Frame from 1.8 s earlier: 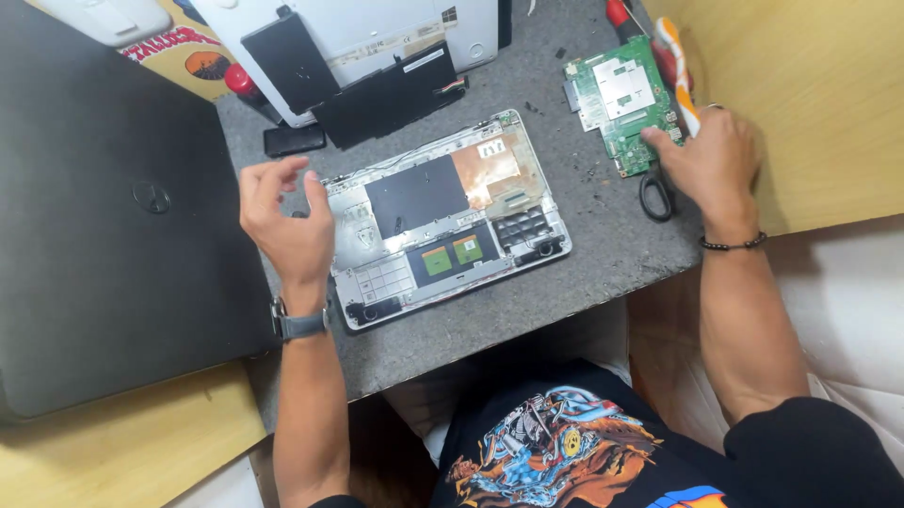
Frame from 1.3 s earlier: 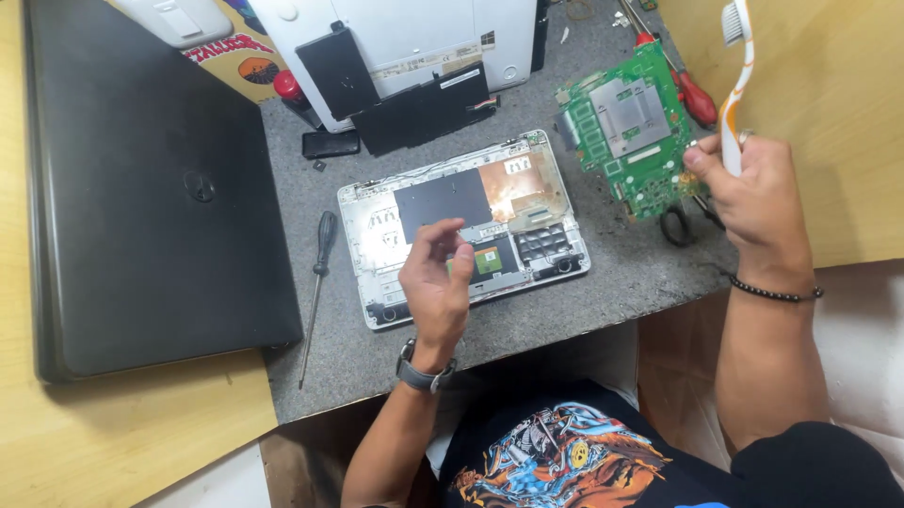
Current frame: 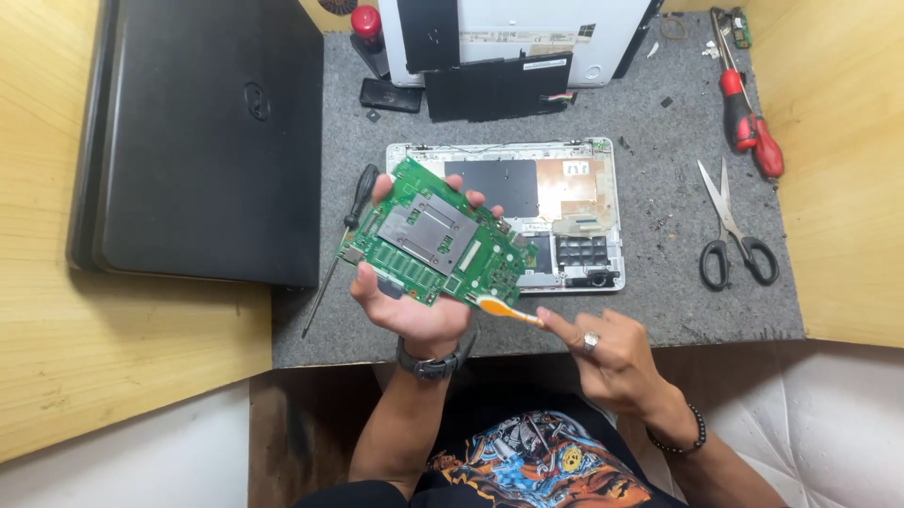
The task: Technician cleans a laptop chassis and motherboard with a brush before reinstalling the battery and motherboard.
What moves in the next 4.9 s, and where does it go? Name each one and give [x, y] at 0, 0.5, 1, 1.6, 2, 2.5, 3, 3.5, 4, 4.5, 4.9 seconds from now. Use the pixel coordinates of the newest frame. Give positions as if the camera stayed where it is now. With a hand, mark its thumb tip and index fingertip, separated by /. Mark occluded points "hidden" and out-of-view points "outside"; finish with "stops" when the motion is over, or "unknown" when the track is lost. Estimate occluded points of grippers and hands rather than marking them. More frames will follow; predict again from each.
orange and white toothbrush: [540, 322] [550, 313] [564, 280] [512, 322] [518, 275] [523, 326] [528, 322] [519, 302] [522, 315] [532, 335] [530, 327]
green motherboard with copper plate: [441, 243] [453, 247] [467, 254] [485, 258] [516, 270] [461, 255] [467, 267] [524, 292] [507, 282] [446, 260] [479, 281]
left hand: [364, 262]/[391, 184] [382, 266]/[414, 197] [400, 275]/[431, 206] [408, 280]/[458, 209] [445, 290]/[500, 217] [371, 276]/[416, 190] [379, 290]/[426, 209] [457, 297]/[510, 233] [426, 283]/[488, 217] [363, 281]/[416, 204] [406, 303]/[455, 222]
right hand: [579, 334]/[542, 314] [594, 329]/[555, 309] [597, 306]/[566, 275] [557, 340]/[520, 315] [563, 298]/[531, 264] [569, 349]/[538, 316] [567, 350]/[540, 318] [562, 334]/[535, 296] [567, 344]/[535, 309] [568, 360]/[540, 328] [565, 352]/[542, 321]

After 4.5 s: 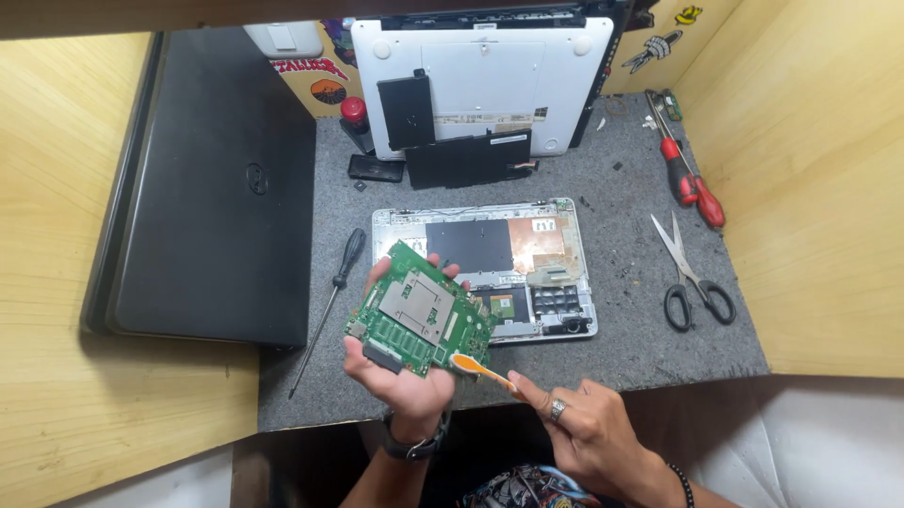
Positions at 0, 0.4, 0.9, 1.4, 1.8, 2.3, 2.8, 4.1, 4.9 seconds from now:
orange and white toothbrush: [508, 384] [506, 375] [502, 363] [521, 383] [521, 379] [529, 359] [588, 345] [506, 365] [518, 360]
green motherboard with copper plate: [421, 315] [451, 332] [480, 354] [398, 317] [392, 318] [447, 330] [384, 305] [411, 296] [417, 307]
left hand: [346, 337]/[393, 266] [385, 355]/[428, 280] [411, 345]/[462, 297] [315, 326]/[357, 266] [308, 317]/[347, 262] [366, 329]/[418, 275] [302, 324]/[334, 255] [330, 338]/[368, 243] [327, 335]/[378, 246]
right hand: [544, 407]/[515, 376] [540, 399]/[515, 369] [543, 387]/[510, 357] [566, 412]/[531, 378] [561, 406]/[529, 374] [557, 385]/[537, 356] [553, 393]/[581, 331] [535, 374]/[509, 356] [568, 376]/[527, 355]

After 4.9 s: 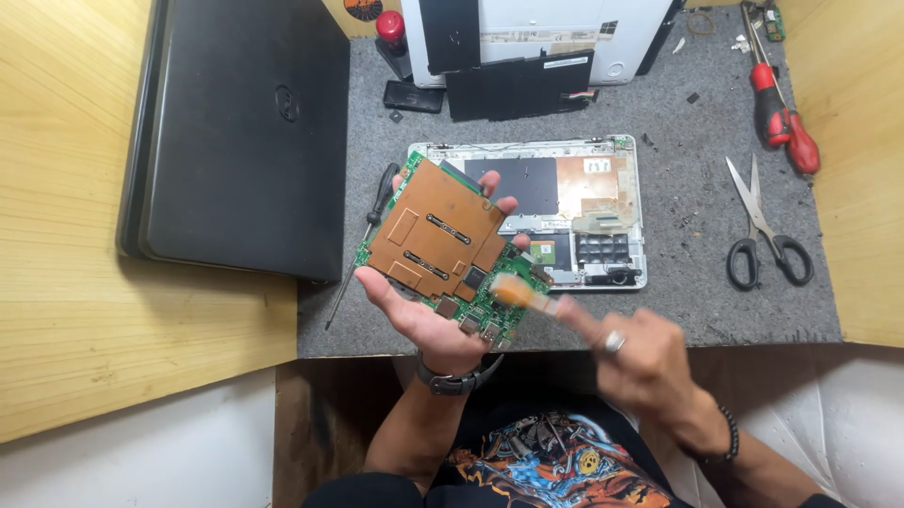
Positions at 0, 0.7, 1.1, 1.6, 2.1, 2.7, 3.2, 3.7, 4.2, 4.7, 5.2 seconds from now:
orange and white toothbrush: [554, 308] [523, 321] [521, 338] [522, 312] [570, 267] [506, 336] [559, 295] [543, 313] [531, 341] [544, 326] [702, 228]
green motherboard with copper plate: [449, 247] [464, 243] [425, 231] [514, 264] [509, 279] [473, 261] [444, 248] [445, 248] [447, 242] [425, 248] [530, 274]
left hand: [355, 271]/[409, 178] [384, 238]/[476, 174] [333, 261]/[381, 160] [453, 298]/[495, 202] [438, 325]/[504, 217] [377, 284]/[487, 194] [354, 266]/[436, 177] [349, 258]/[428, 175] [357, 249]/[456, 175] [328, 270]/[408, 172] [495, 289]/[538, 217]
right hand: [606, 328]/[565, 304] [570, 332]/[530, 312] [559, 351]/[529, 329] [560, 330]/[532, 305] [603, 290]/[585, 264] [561, 349]/[515, 326] [593, 324]/[566, 295] [592, 346]/[548, 312] [567, 365]/[536, 336] [575, 347]/[544, 320] [686, 262]/[698, 221]

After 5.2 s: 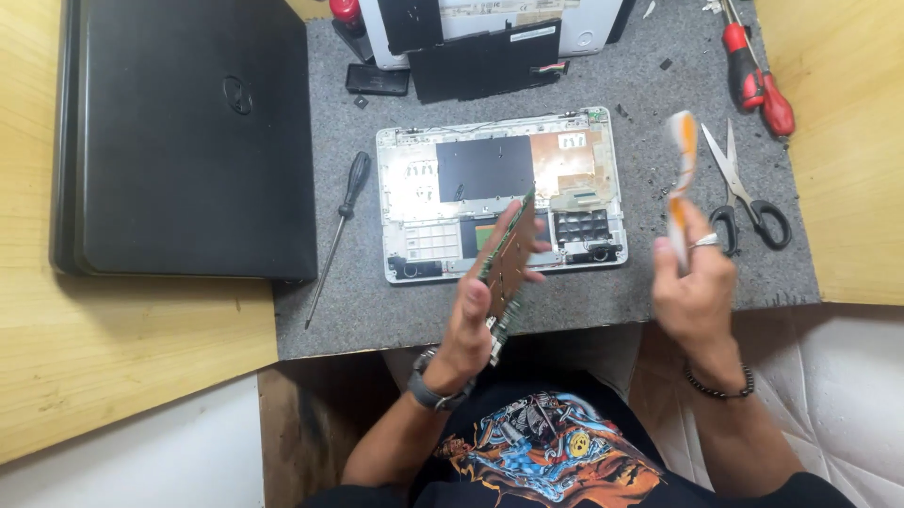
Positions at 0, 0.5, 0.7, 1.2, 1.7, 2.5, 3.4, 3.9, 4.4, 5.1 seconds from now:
orange and white toothbrush: [679, 205] [724, 206] stops
green motherboard with copper plate: [508, 265] [459, 224] [549, 197] [575, 156] [532, 169] [683, 150] [675, 152] stops
black L-shaped laptop battery: [466, 61] [466, 61] [466, 61] [466, 61] [466, 61] [459, 68] [460, 219] [462, 220] [459, 231] [468, 233]
left hand: [472, 285]/[513, 205] [367, 210]/[436, 165] [489, 146]/[544, 127] [563, 169]/[575, 163] [525, 174]/[531, 168] [400, 20]/outside [389, 160]/[389, 142] [434, 197]/[379, 141] [423, 200]/[372, 157] [455, 223]/[430, 162]
right hand: [666, 239]/[676, 196] [626, 252]/[624, 206] [600, 246]/[596, 206] [639, 189]/[624, 167] [600, 192]/[589, 165] [714, 152]/[742, 125] [541, 200]/[567, 223] [534, 228]/[535, 198] [530, 271]/[513, 201] [543, 278]/[543, 181]

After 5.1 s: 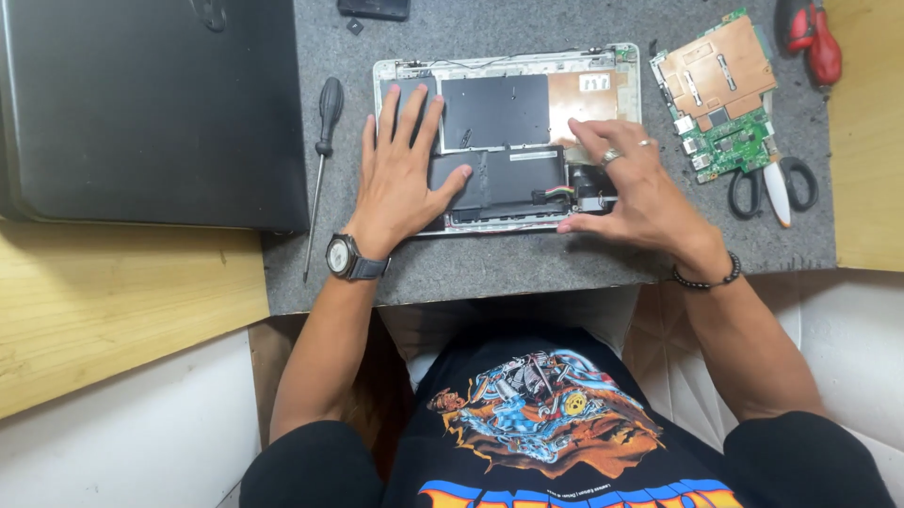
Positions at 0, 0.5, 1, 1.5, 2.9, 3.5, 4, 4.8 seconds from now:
green motherboard with copper plate: [718, 96] [718, 96] [718, 96] [718, 96] [718, 96] [736, 72] hidden hidden
long black-handled screwdriver: [319, 167] [319, 167] [319, 167] [319, 167] [319, 167] [319, 167] [319, 167] [687, 256]
left hand: [468, 168]/[442, 97] [441, 138]/[427, 89] [442, 143]/[430, 98] [445, 145]/[426, 97] [566, 249]/[587, 186] [565, 240]/[591, 185] [409, 185]/[404, 150] [696, 241]/[725, 188]
right hand: [560, 233]/[570, 123] [538, 218]/[544, 127] [540, 227]/[540, 141] [537, 243]/[534, 153] [735, 178]/[784, 145] [789, 84]/[811, 82] unknown

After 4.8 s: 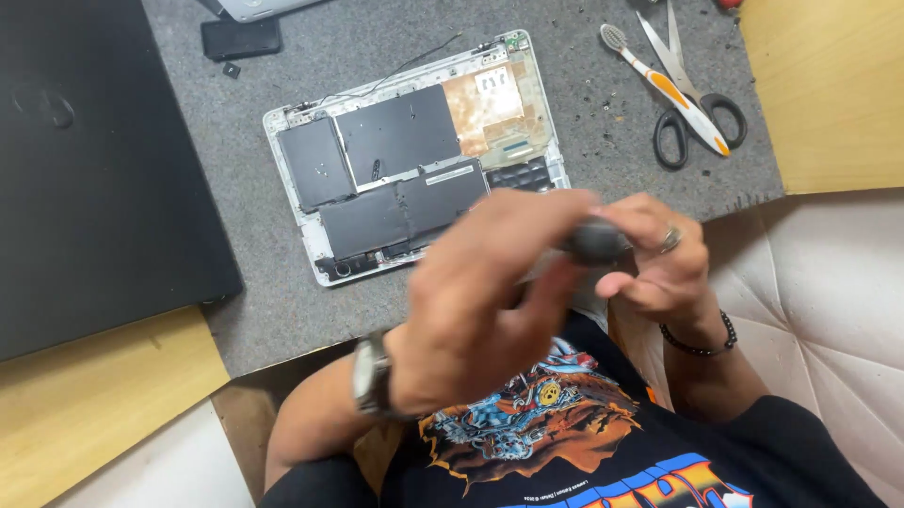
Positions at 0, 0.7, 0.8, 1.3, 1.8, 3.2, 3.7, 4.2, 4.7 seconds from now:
long black-handled screwdriver: [596, 243] [810, 166] [811, 162] [787, 180] [728, 250] [637, 161] [619, 165] [619, 161] [474, 162]
tiny screw: hidden hidden hidden [462, 160] [524, 239] [500, 218] hidden hidden hidden
left hand: [563, 251]/[561, 200] [594, 143]/[576, 160] [597, 140]/[581, 160] [462, 165]/[463, 164] [513, 243]/[523, 239] [489, 267]/[481, 224] [493, 269]/[482, 223] [419, 279]/[404, 250] [385, 277]/[364, 257]
right hand: [620, 265]/[609, 198] [724, 148]/[725, 154] [724, 147]/[726, 153] [710, 171]/[720, 174] [636, 249]/[646, 233] [548, 198]/[552, 183] [535, 198]/[537, 185] [515, 212]/[519, 196] [395, 225]/[398, 213]

